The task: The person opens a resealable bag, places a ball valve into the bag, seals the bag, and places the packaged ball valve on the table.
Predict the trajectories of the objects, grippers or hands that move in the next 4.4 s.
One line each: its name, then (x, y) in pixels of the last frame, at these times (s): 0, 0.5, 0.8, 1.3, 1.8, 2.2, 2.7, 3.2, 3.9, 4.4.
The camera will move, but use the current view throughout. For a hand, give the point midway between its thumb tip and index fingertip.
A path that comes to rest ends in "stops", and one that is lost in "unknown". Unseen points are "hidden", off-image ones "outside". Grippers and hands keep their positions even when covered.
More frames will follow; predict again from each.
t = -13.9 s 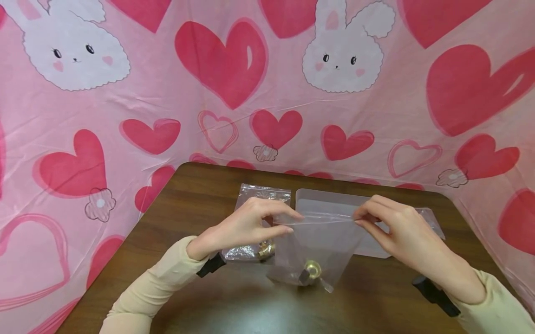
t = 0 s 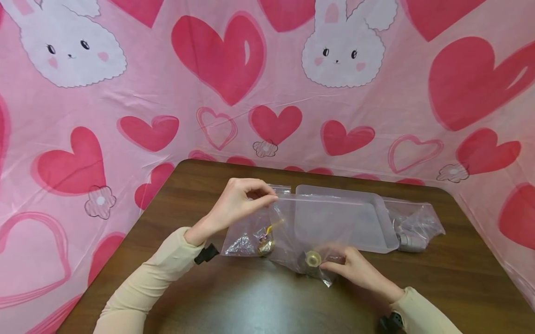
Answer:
clear resealable bag containing a brass ball valve: (314, 236) (304, 240) (298, 241) (289, 242) (280, 241) (275, 242) (254, 238) (232, 234) (219, 220) (217, 210)
left hand: (276, 201) (270, 202) (262, 201) (251, 200) (238, 201) (233, 201) (215, 198) (195, 193) (192, 174) (198, 164)
right hand: (318, 263) (313, 266) (310, 268) (304, 271) (300, 276) (300, 283) (286, 291) (260, 289) (234, 275) (228, 262)

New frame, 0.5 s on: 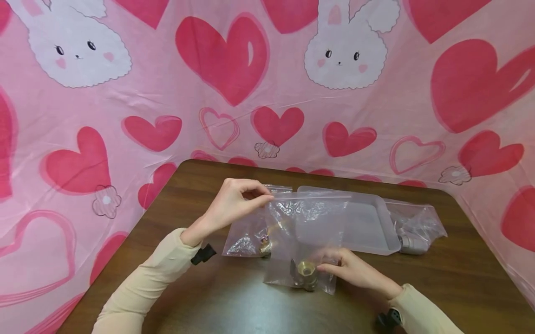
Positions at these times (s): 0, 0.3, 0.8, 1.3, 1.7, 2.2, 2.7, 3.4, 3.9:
clear resealable bag containing a brass ball valve: (306, 240) (300, 241) (291, 242) (281, 241) (276, 242) (255, 238) (234, 234) (220, 220) (219, 210)
left hand: (273, 202) (264, 200) (253, 200) (241, 201) (235, 201) (217, 198) (198, 192) (194, 174) (200, 164)
right hand: (315, 267) (312, 269) (305, 271) (302, 277) (301, 284) (288, 291) (261, 289) (235, 275) (230, 262)

